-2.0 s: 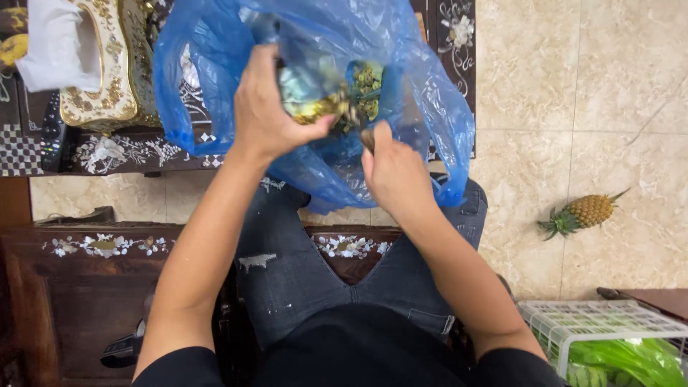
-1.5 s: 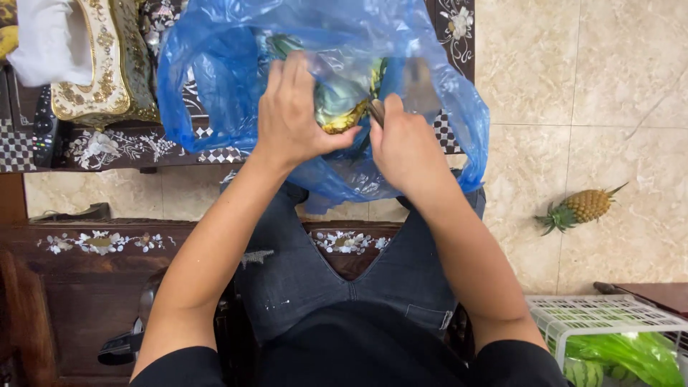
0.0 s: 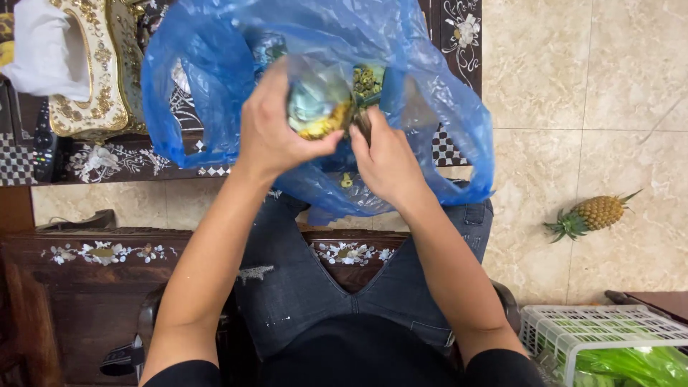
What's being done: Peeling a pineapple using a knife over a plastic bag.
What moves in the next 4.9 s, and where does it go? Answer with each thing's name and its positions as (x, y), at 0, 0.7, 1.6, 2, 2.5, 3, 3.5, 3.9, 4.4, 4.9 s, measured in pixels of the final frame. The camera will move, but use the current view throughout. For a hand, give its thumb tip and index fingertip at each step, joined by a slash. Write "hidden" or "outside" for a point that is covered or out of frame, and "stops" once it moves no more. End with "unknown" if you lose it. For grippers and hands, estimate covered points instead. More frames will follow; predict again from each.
partly peeled pineapple: (319, 104) (312, 103) (312, 103) (322, 105) (307, 97) stops
knife with dark handle: (359, 116) (354, 116) (357, 126) (361, 124) (355, 134) (349, 113) (346, 116) (348, 117) (354, 133) (355, 130)
left hand: (334, 127)/(296, 54) (331, 129)/(293, 61) (332, 131)/(306, 68) (340, 123)/(302, 66) (321, 118)/(281, 60) (317, 119)/(280, 62) (318, 118)/(279, 65) (318, 121)/(280, 64) (329, 118)/(288, 61) (333, 115)/(284, 64)
right hand: (354, 132)/(365, 129) (353, 134)/(365, 129) (357, 148)/(369, 149) (359, 138)/(367, 133) (359, 161)/(367, 161) (349, 135)/(354, 134) (347, 138)/(354, 136) (350, 139)/(357, 137) (351, 152)/(362, 153) (355, 146)/(363, 142)

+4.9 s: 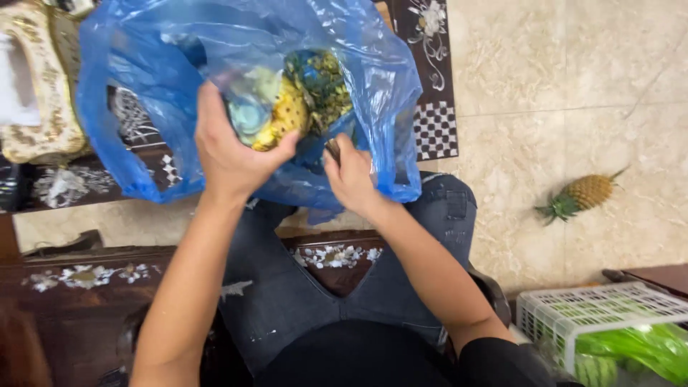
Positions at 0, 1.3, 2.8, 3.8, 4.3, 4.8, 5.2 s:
partly peeled pineapple: (265, 111) (268, 105) (276, 100) (284, 112) (268, 99) (271, 104) (262, 108)
knife with dark handle: (326, 135) (338, 124) (342, 114) (335, 134) (329, 127) (327, 122) (318, 122)
left hand: (295, 126)/(236, 77) (283, 129)/(233, 75) (299, 122)/(246, 50) (318, 136)/(266, 68) (307, 126)/(246, 64) (308, 129)/(242, 65) (294, 128)/(230, 68)
right hand: (326, 153)/(335, 148) (339, 143)/(351, 141) (350, 158)/(359, 168) (336, 156)/(351, 146) (341, 160)/(355, 150) (335, 154)/(350, 142) (325, 153)/(336, 141)

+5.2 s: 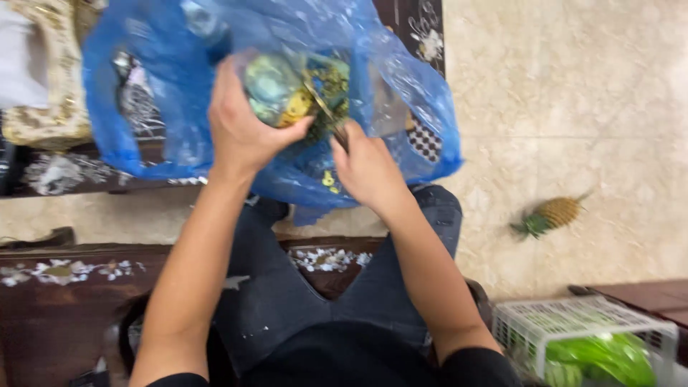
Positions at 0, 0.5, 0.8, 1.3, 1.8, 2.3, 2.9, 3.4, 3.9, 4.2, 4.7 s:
partly peeled pineapple: (278, 92) (277, 92) (272, 88) (275, 91) (280, 94) (283, 89) (286, 93) (290, 77) (283, 84) stops
knife with dark handle: (327, 112) (324, 108) (335, 123) (326, 122) (327, 119) (328, 109) (333, 111) (336, 111) (322, 105) stops
left hand: (306, 114)/(253, 52) (306, 119)/(250, 62) (301, 112)/(236, 53) (307, 111)/(248, 58) (312, 113)/(251, 63) (312, 111)/(254, 63) (312, 119)/(257, 63) (324, 98)/(268, 48) (302, 104)/(257, 51) stops
right hand: (333, 141)/(342, 131) (324, 128)/(336, 127) (335, 151)/(346, 155) (329, 156)/(343, 160) (327, 143)/(338, 142) (333, 135)/(341, 131) (336, 130)/(344, 131) (342, 137)/(350, 139) (326, 127)/(331, 128) (331, 132)/(334, 133) (326, 128)/(334, 129)

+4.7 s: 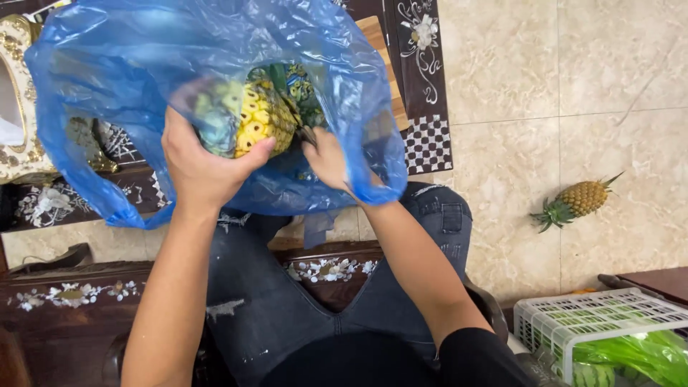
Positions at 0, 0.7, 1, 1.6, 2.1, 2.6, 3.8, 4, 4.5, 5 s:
partly peeled pineapple: (243, 119) (251, 113) (258, 114) (255, 111) (261, 98) (267, 106) (246, 117) (255, 122) (239, 117) (228, 113)
knife with dark handle: (299, 123) (308, 138) (309, 128) (321, 136) (315, 134) (317, 122) (302, 144) (304, 131) (304, 143) (318, 125)
left hand: (270, 135)/(211, 87) (293, 130)/(224, 86) (297, 127)/(227, 83) (288, 124)/(225, 85) (294, 113)/(232, 75) (299, 125)/(235, 78) (284, 139)/(219, 78) (292, 140)/(226, 84) (279, 131)/(210, 83) (262, 139)/(194, 74)
right hand: (306, 144)/(316, 142) (314, 176)/(328, 175) (313, 160)/(325, 159) (322, 162)/(333, 164) (318, 165)/(327, 163) (321, 146)/(330, 143) (309, 182)/(321, 180) (307, 156)/(318, 155) (310, 172)/(319, 161) (321, 163)/(334, 169)

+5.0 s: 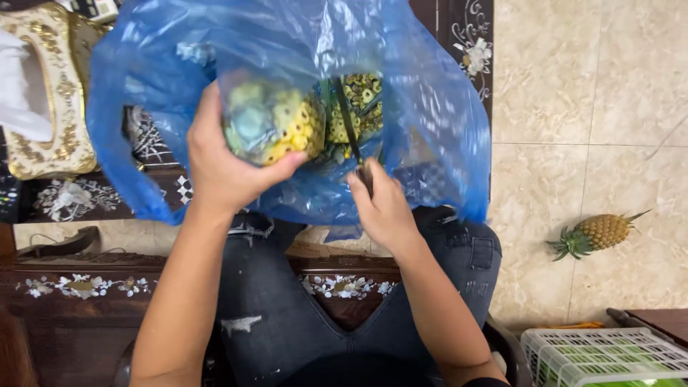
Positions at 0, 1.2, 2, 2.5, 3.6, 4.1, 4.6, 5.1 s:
partly peeled pineapple: (273, 123) (278, 137) (274, 137) (278, 134) (274, 129) (270, 133) (276, 131) (275, 129)
knife with dark handle: (353, 138) (330, 158) (332, 145) (343, 142) (337, 150) (330, 152) (332, 136) (338, 149)
left hand: (303, 151)/(245, 82) (310, 168)/(261, 89) (306, 164)/(246, 93) (309, 165)/(246, 93) (306, 156)/(238, 92) (308, 151)/(238, 92) (310, 153)/(242, 97) (311, 151)/(243, 97)
right hand: (352, 176)/(363, 183) (330, 183)/(343, 180) (332, 164)/(343, 160) (347, 166)/(354, 162) (339, 183)/(354, 189) (337, 179)/(349, 174) (333, 157)/(343, 154) (340, 171)/(349, 166)

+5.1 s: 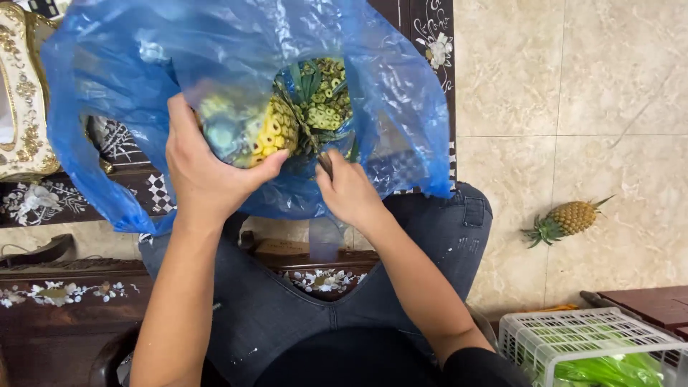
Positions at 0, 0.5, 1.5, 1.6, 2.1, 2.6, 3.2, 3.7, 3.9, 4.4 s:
partly peeled pineapple: (247, 127) (247, 121) (261, 126) (252, 122) (265, 107) (264, 109) (264, 109) (268, 123) (248, 111) (271, 125)
knife with dark handle: (315, 146) (310, 159) (314, 123) (330, 135) (331, 136) (323, 145) (323, 144) (319, 142) (311, 143) (334, 134)
left hand: (286, 148)/(211, 95) (287, 143)/(214, 95) (298, 147)/(222, 97) (285, 149)/(212, 83) (293, 157)/(226, 65) (300, 133)/(229, 67) (301, 130)/(223, 65) (296, 145)/(230, 83) (272, 141)/(225, 84) (290, 156)/(230, 77)
right hand: (318, 168)/(327, 163) (309, 185)/(321, 185) (317, 141)/(323, 135) (326, 145)/(334, 138) (337, 179)/(348, 185) (329, 184)/(346, 188) (326, 169)/(340, 163) (318, 158)/(327, 145) (314, 174)/(322, 164) (328, 171)/(340, 182)

